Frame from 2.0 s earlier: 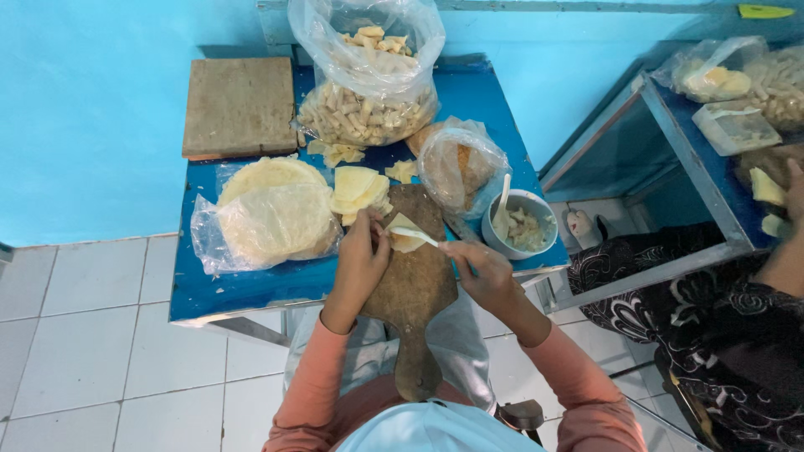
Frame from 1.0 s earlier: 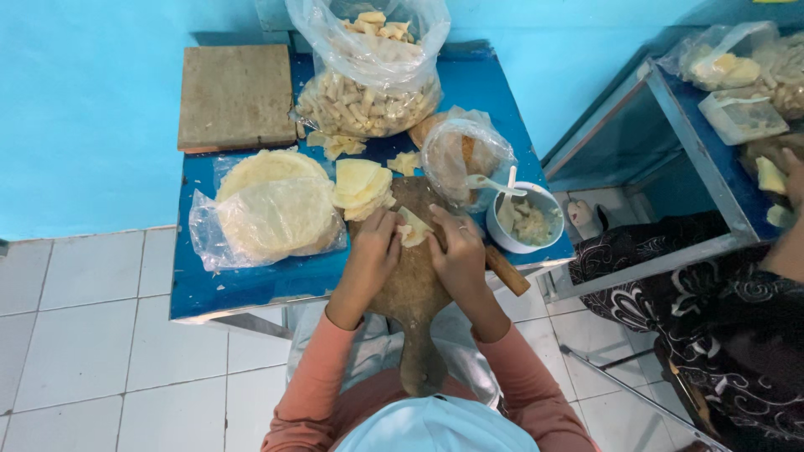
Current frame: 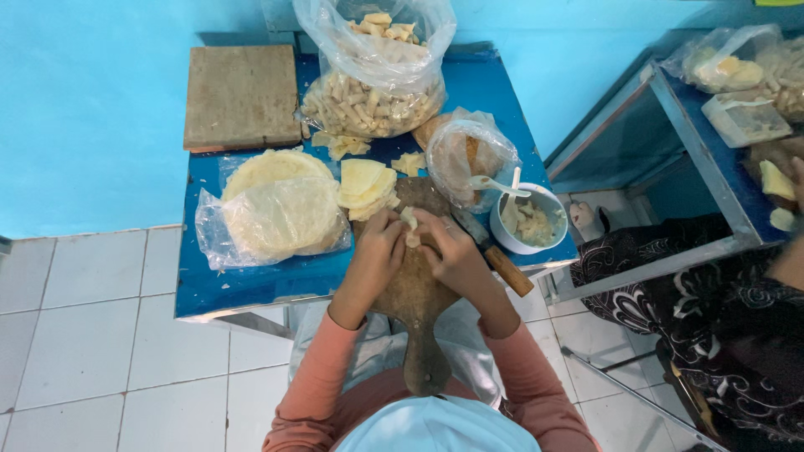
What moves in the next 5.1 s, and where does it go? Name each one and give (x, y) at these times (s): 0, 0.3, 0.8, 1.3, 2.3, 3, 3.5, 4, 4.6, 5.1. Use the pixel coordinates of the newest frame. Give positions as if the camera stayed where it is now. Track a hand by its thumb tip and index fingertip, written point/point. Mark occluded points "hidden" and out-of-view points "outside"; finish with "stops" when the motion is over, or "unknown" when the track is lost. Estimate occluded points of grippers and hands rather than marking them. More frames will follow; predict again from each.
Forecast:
small filled spring roll: (411, 225) (409, 223) (411, 221) (407, 214) (401, 203) (417, 9) hidden hidden hidden hidden
stack of cut yellow wrappers: (366, 182) (366, 182) (366, 182) (366, 182) (366, 182) (366, 182) (357, 183) (378, 158) (394, 254) (393, 255)
left hand: (403, 238)/(406, 228) (407, 251)/(406, 232) (402, 224)/(403, 217) (401, 226)/(404, 219) (394, 221)/(398, 198) (441, 339)/(440, 317) (446, 345)/(443, 334) (435, 333)/(437, 326) (388, 251)/(388, 217) (394, 256)/(393, 224)
right hand: (423, 248)/(415, 210) (418, 235)/(413, 200) (417, 225)/(417, 194) (413, 226)/(408, 190) (415, 216)/(403, 184) (443, 44)/outside (374, 199)/(349, 154) (386, 149)/(389, 111) (397, 274)/(409, 240) (409, 259)/(420, 234)

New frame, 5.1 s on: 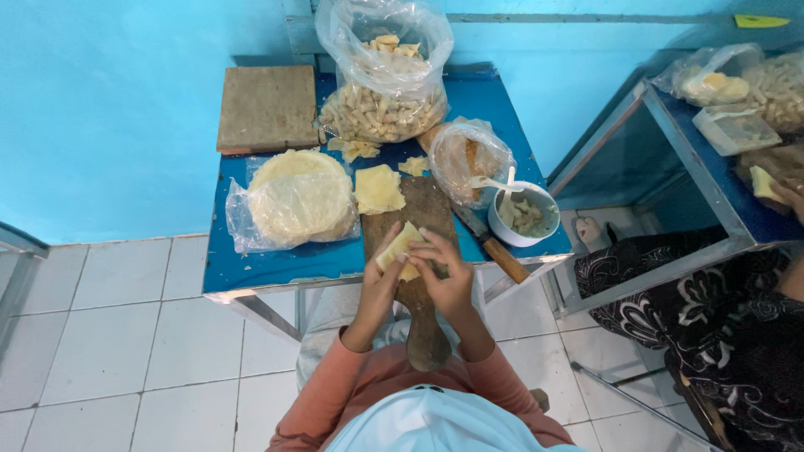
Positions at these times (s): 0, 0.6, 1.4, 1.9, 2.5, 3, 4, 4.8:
stack of cut yellow wrappers: (400, 249) (392, 255) (388, 255) (392, 264) (373, 262) (386, 265) (374, 267) (378, 267)
thin wrapper piece: hidden (449, 222) (415, 215) stops
left hand: (400, 255)/(400, 226) (380, 251)/(390, 226) (375, 254)/(384, 228) (375, 257)/(389, 234) (355, 257)/(369, 230) (359, 257)/(379, 235) (357, 258)/(369, 232) (357, 259)/(371, 234)
right hand: (414, 258)/(425, 233) (471, 214)/(478, 201) (400, 275)/(406, 251) (436, 245)/(440, 224) (421, 239)/(423, 219) (394, 287)/(402, 262) (435, 242)/(434, 226) (416, 275)/(423, 252)

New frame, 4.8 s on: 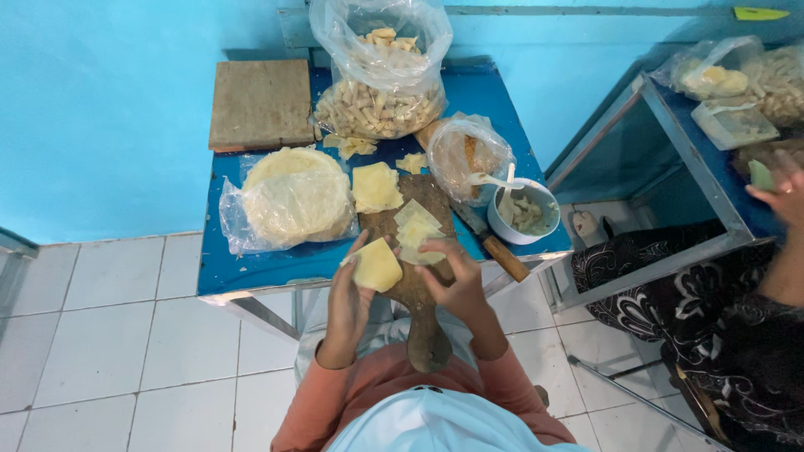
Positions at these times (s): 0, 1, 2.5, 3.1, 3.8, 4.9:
stack of cut yellow wrappers: (376, 266) (391, 274) (393, 271) (398, 277) (368, 268) (368, 269)
thin wrapper piece: hidden hidden hidden (436, 259) (418, 262) hidden
left hand: (354, 257)/(368, 232) (383, 278)/(380, 237) (374, 268)/(383, 238) (387, 283)/(379, 237) (358, 275)/(348, 231) (358, 277)/(347, 231)
right hand: (415, 273)/(422, 250) (456, 252)/(461, 234) (402, 290)/(407, 272) (463, 256)/(469, 234) (430, 286)/(419, 277) (422, 250)/(418, 225)

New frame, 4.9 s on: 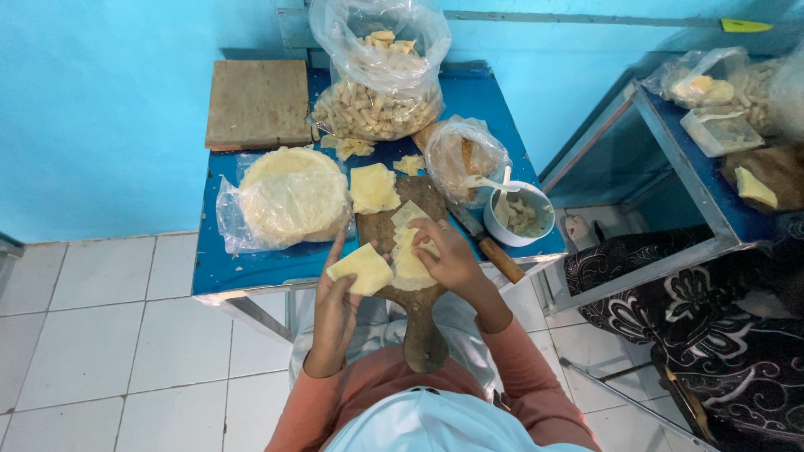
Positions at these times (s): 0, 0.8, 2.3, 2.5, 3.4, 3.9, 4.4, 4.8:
stack of cut yellow wrappers: (363, 270) (363, 271) (369, 270) (361, 268) (381, 209) (377, 185) stops
thin wrapper piece: hidden hidden (460, 243) (418, 267) (425, 277) stops
left hand: (354, 278)/(343, 232) (352, 277)/(343, 235) (356, 277)/(347, 232) (347, 275)/(339, 233) (362, 202)/(368, 190) (372, 154)/(358, 116) (408, 199)/(395, 162) (409, 208)/(397, 171)
right hand: (417, 251)/(414, 227) (436, 247)/(437, 229) (467, 256)/(476, 244) (430, 283)/(436, 269) (466, 259)/(486, 242) (532, 253)/(552, 204) (543, 239)/(544, 217) (536, 241)/(548, 220)

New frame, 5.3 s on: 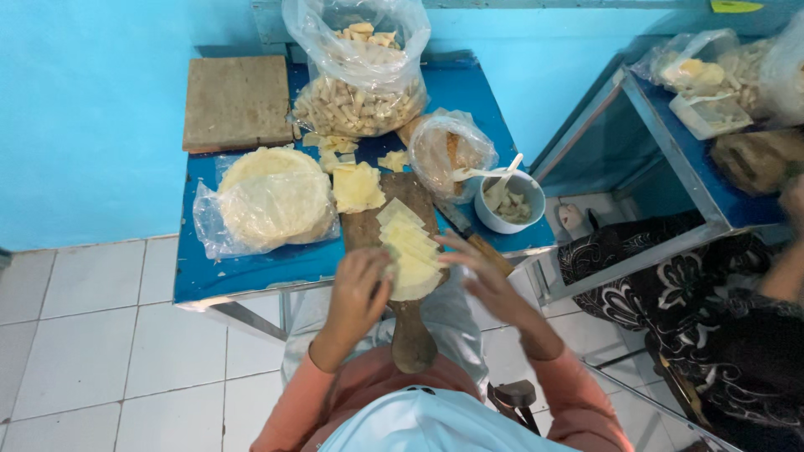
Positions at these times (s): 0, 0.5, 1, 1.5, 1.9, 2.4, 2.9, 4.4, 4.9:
left hand: (390, 275)/(390, 259) (404, 300)/(405, 286) stops
right hand: (464, 280)/(442, 259) (418, 287)/(409, 256) (424, 273)/(416, 254) (424, 276)/(415, 269) (426, 260)/(409, 247) (424, 258)/(421, 245) (424, 255)/(419, 248) (426, 245)/(423, 237) (421, 245)/(407, 226)

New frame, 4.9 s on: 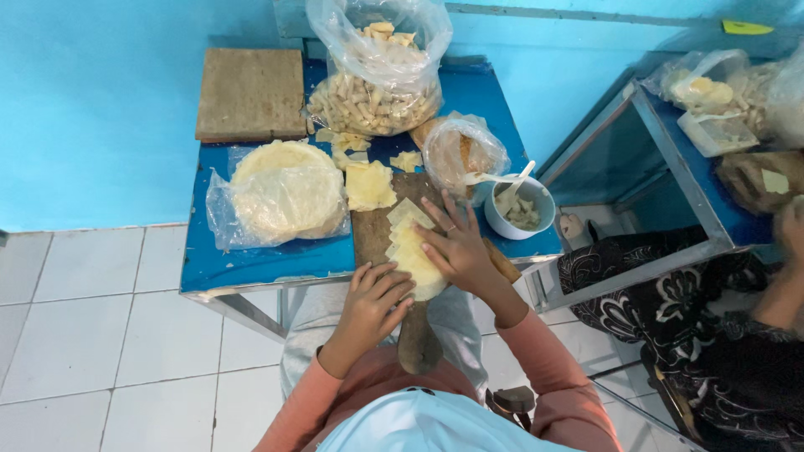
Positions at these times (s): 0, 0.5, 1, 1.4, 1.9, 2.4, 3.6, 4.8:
right hand: (425, 246)/(413, 227) (420, 245)/(410, 227) (425, 236)/(417, 221) (432, 224)/(427, 213) (428, 224)/(427, 218) (432, 222)/(428, 217) (418, 216)/(418, 206) (428, 225)/(420, 221)

